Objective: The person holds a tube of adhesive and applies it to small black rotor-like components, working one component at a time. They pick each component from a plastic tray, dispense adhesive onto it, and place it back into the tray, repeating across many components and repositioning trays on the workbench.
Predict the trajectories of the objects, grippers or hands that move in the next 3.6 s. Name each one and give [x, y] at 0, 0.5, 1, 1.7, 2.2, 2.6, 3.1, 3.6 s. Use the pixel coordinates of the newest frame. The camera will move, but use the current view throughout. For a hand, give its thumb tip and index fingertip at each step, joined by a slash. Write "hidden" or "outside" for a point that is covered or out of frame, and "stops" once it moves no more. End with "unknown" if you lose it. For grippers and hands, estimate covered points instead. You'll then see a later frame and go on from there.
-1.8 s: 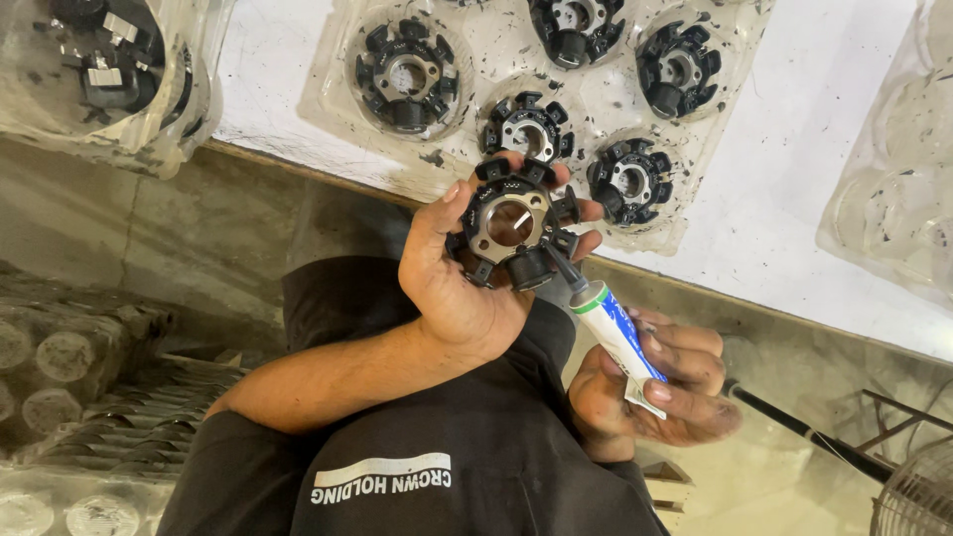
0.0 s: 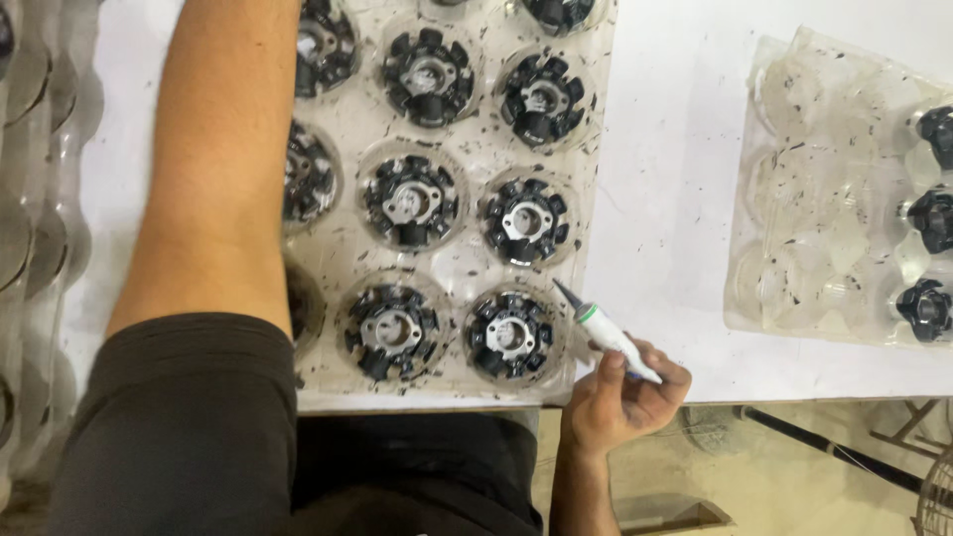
white and blue adhesive tube: [610, 337] [600, 337] [600, 330] [554, 445] outside [493, 535] stops
black stator with metal hub: hidden hidden hidden [299, 419] [316, 530] [313, 521] [318, 500] [318, 481]
right hand: [619, 355]/[649, 361] [609, 353]/[642, 359] [607, 348]/[637, 355] [563, 473]/[615, 465] outside outside [508, 521]/outside outside

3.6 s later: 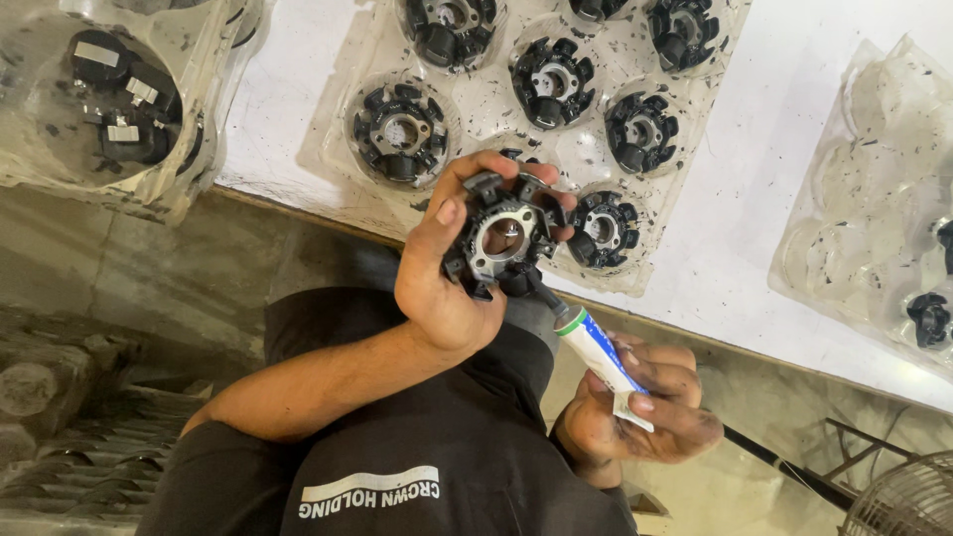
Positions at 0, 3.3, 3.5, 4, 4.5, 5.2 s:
white and blue adhesive tube: [596, 351] [652, 279] [653, 280] [673, 273] [588, 365] [564, 362]
black stator with metal hub: hidden hidden [774, 16] [473, 162] [499, 252] [488, 270]
left hand: [453, 207]/[511, 183] [674, 28]/outside [716, 49]/[697, 13] [416, 149]/[459, 112] [494, 276]/[510, 227] [499, 287]/[521, 240]
right hand: [602, 356]/[658, 396] [647, 294]/[671, 320] [646, 294]/[671, 319] [670, 295]/[697, 307] [598, 384]/[644, 396] [571, 370]/[620, 400]

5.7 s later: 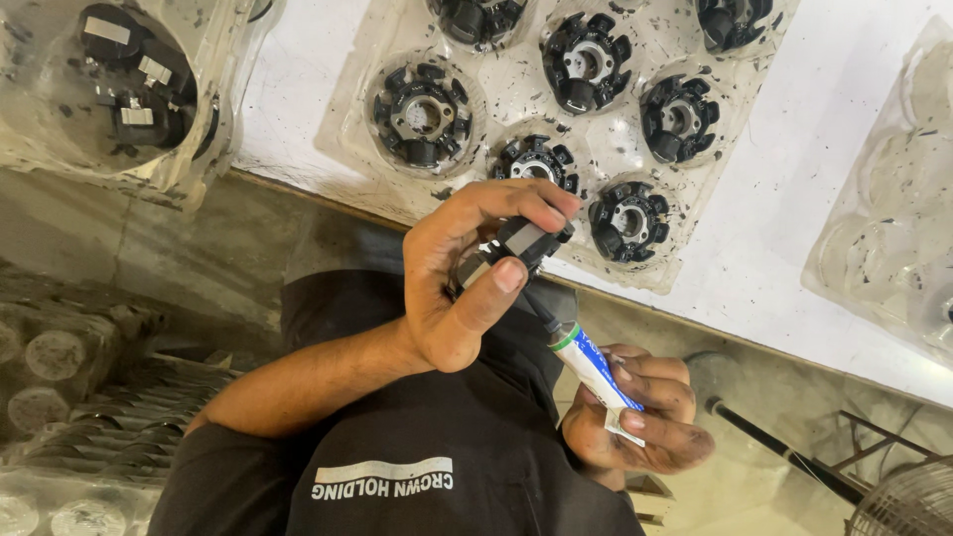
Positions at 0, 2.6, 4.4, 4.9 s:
white and blue adhesive tube: [588, 368] [903, 213] outside outside
black stator with metal hub: [511, 250] outside outside hidden
clear plastic tray full of stators: [573, 74] [573, 74] [578, 36] [575, 36]
left hand: [510, 268]/[537, 226] outside [485, 231]/[458, 215] [464, 188]/[425, 165]
right hand: [594, 370]/[646, 413] [925, 235]/outside unknown

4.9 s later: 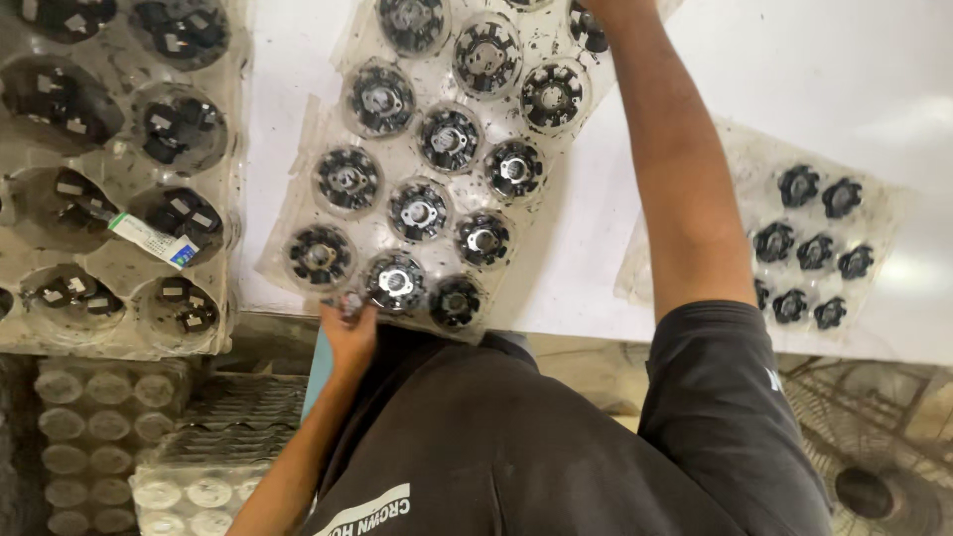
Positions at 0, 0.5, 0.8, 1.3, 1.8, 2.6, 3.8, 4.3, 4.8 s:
clear plastic tray full of stators: [450, 138] [545, 234] [676, 353] outside outside outside outside outside outside
left hand: [373, 292]/[349, 281] [347, 266]/[321, 238] [472, 298]/[479, 247] [699, 389]/[719, 370] [804, 532]/[819, 525] outside outside outside outside

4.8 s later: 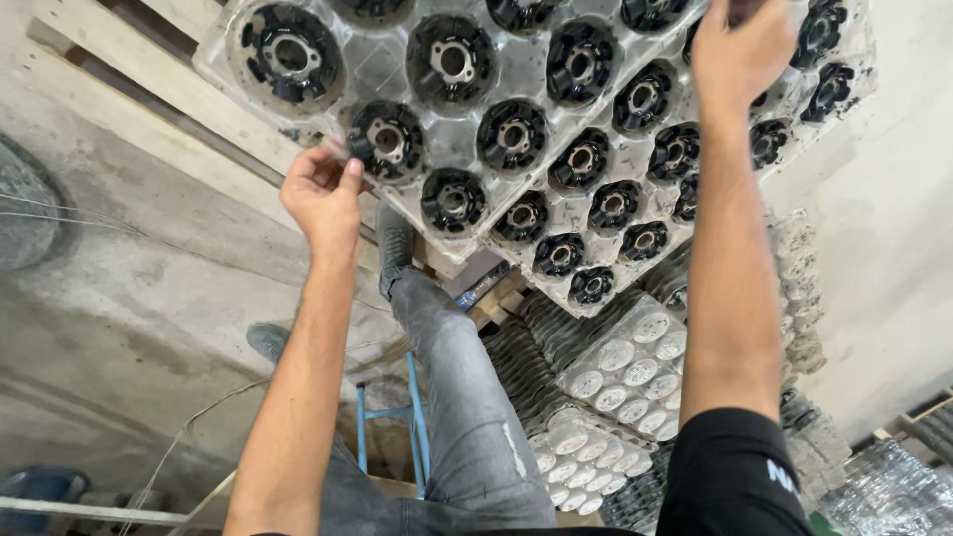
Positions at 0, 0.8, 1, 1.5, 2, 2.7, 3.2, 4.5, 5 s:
clear plastic tray full of stators: [499, 37] [410, 176] [410, 176] [410, 176] hidden hidden hidden hidden hidden
left hand: [359, 142]/[336, 129] [361, 154]/[346, 136] [304, 294]/[285, 274] outside outside outside outside outside outside
right hand: outside/[720, 0] [435, 305]/[440, 302] [365, 397]/[369, 389] outside outside outside outside outside outside

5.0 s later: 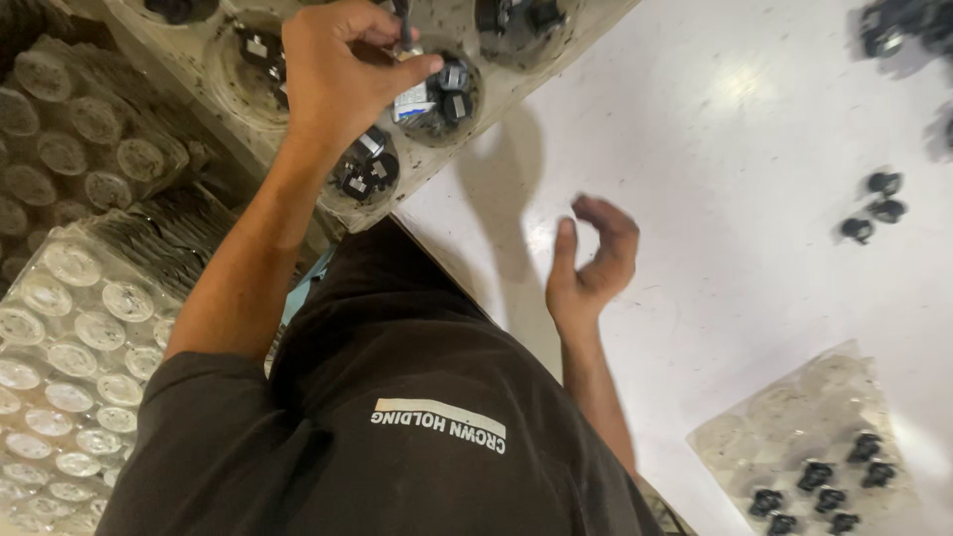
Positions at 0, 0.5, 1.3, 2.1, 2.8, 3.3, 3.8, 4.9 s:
white and blue adhesive tube: [410, 82] [463, 176] [566, 194] [479, 332] [471, 329] [471, 334] [480, 351] [482, 348]
small black coil component: [357, 182] [358, 170] [360, 151] [393, 241] [400, 253] [401, 249] [411, 269] [394, 254]
left hand: [430, 58]/[405, 33] [446, 203]/[426, 167] [383, 160]/[369, 122] [411, 249]/[409, 208] [417, 265]/[418, 224] [420, 264]/[421, 219] [411, 283]/[437, 237] [397, 262]/[414, 223]
right hand: [572, 222]/[596, 206] [507, 192]/[520, 172] [552, 219]/[590, 193] [481, 340]/[507, 373] [468, 330]/[487, 370] [463, 335]/[483, 372] [483, 350]/[501, 396] [480, 358]/[509, 396]

